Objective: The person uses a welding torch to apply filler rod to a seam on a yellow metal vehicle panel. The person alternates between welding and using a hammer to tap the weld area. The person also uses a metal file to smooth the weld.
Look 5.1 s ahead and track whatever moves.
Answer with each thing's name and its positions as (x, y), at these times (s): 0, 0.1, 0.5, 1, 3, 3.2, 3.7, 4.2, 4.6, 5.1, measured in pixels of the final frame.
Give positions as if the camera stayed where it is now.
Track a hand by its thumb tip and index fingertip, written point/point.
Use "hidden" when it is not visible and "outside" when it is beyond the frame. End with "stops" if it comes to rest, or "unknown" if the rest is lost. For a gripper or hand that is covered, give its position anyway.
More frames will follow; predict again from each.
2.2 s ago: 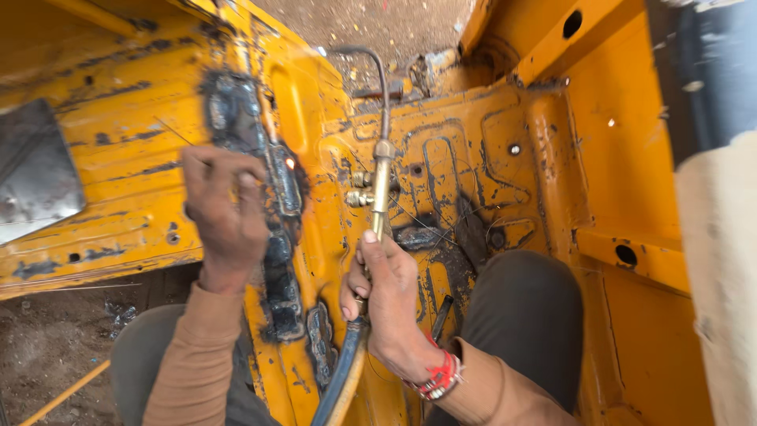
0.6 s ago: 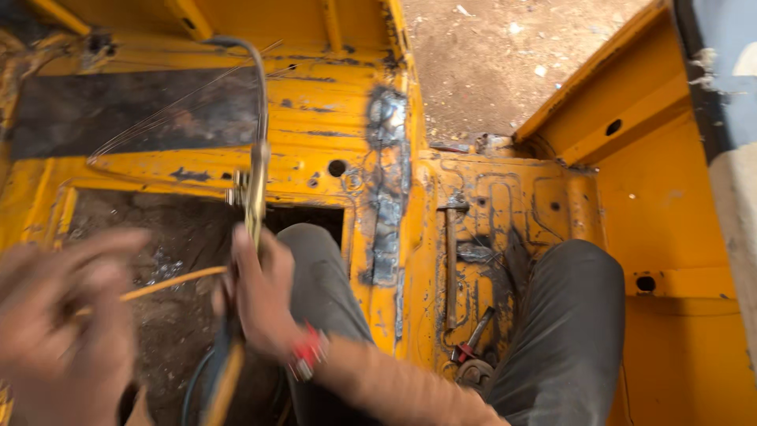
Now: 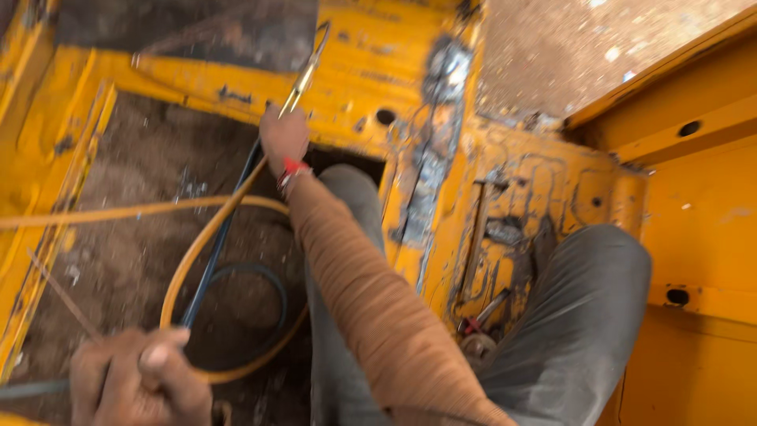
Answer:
brass welding torch with hoses: (302, 83) (306, 79) (392, 73) stops
thin filler rod: (62, 293) (93, 254) (214, 98) (279, 15) hidden hidden hidden hidden hidden hidden
long flat metal strip: hidden hidden hidden hidden hidden hidden (547, 300) (584, 244) (593, 201) (580, 143)
short dark metal piece: hidden hidden hidden hidden hidden hidden hidden (550, 259) (571, 239) (568, 185)
left hand: (158, 334)/(178, 332) (168, 331)/(189, 327) (260, 118)/(259, 123) (292, 56)/(289, 54) (498, 304)/(505, 292) (512, 316)/(521, 306) (536, 297)/(538, 278) (548, 267)/(547, 260) (576, 248)/(568, 237) (576, 196)/(567, 182)
right hand: (272, 102)/(283, 118) (273, 105)/(287, 120) (330, 221)/(330, 209) (592, 363)/(604, 362) outside outside outside outside (708, 339)/(729, 309) (592, 204)/(595, 200)

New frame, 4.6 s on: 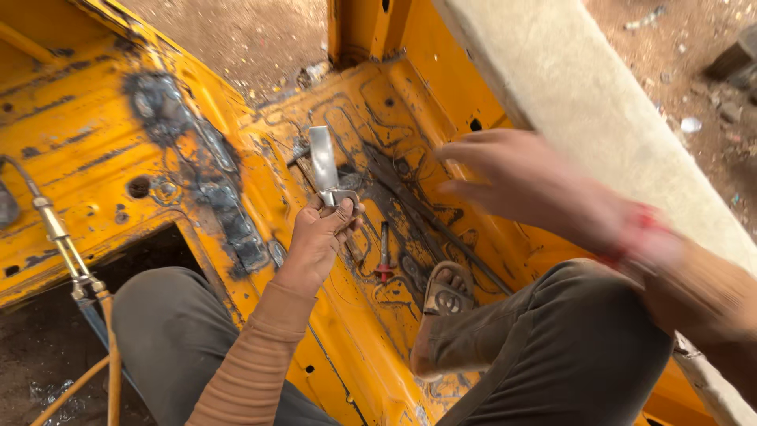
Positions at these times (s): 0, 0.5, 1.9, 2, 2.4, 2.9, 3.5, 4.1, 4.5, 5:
long flat metal strip: (322, 159) (256, 135) (194, 138) (192, 137) (191, 137) (191, 139) (190, 141) (191, 142) (190, 142) (190, 131)
short dark metal piece: (343, 198) (281, 172) hidden hidden hidden hidden hidden hidden hidden hidden
left hand: (348, 203)/(345, 197) (298, 172)/(291, 165) (316, 259)/(314, 255) (317, 258)/(315, 253) (315, 267)/(316, 259) (319, 271)/(320, 265) (320, 274)/(325, 268) (324, 275)/(325, 273) (324, 277)/(325, 272) (305, 252)/(303, 246)
right hand: (444, 190)/(436, 153) (299, 171)/(304, 164) (202, 152)/(214, 149) (201, 149)/(211, 143) (197, 148)/(201, 139) (196, 149)/(203, 142) (195, 152)/(203, 145) (193, 153)/(203, 146) (193, 153)/(202, 146) (191, 138)/(200, 136)

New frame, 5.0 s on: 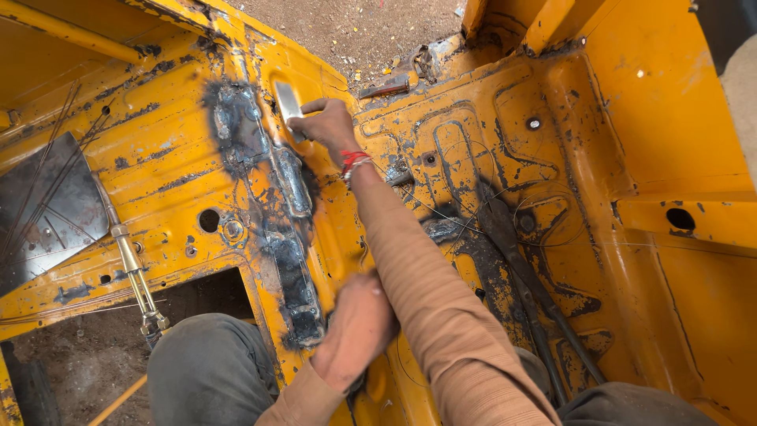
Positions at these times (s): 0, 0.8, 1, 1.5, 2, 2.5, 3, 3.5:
long flat metal strip: (287, 104) (355, 271) (365, 321) outside outside (369, 420) (354, 409) (370, 347)
short dark metal piece: hidden hidden hidden hidden hidden hidden (280, 409) (304, 349)
left hand: (390, 300)/(389, 288) (321, 333)/(352, 268) (328, 394)/(361, 308) outside/(325, 351) outside outside/(346, 424) (334, 402)/(244, 414) (345, 382)/(290, 306)
right hand: (287, 118)/(299, 109) (360, 303)/(360, 255) (366, 354)/(369, 304) outside outside outside (584, 419)/(611, 414) (570, 384)/(598, 385)

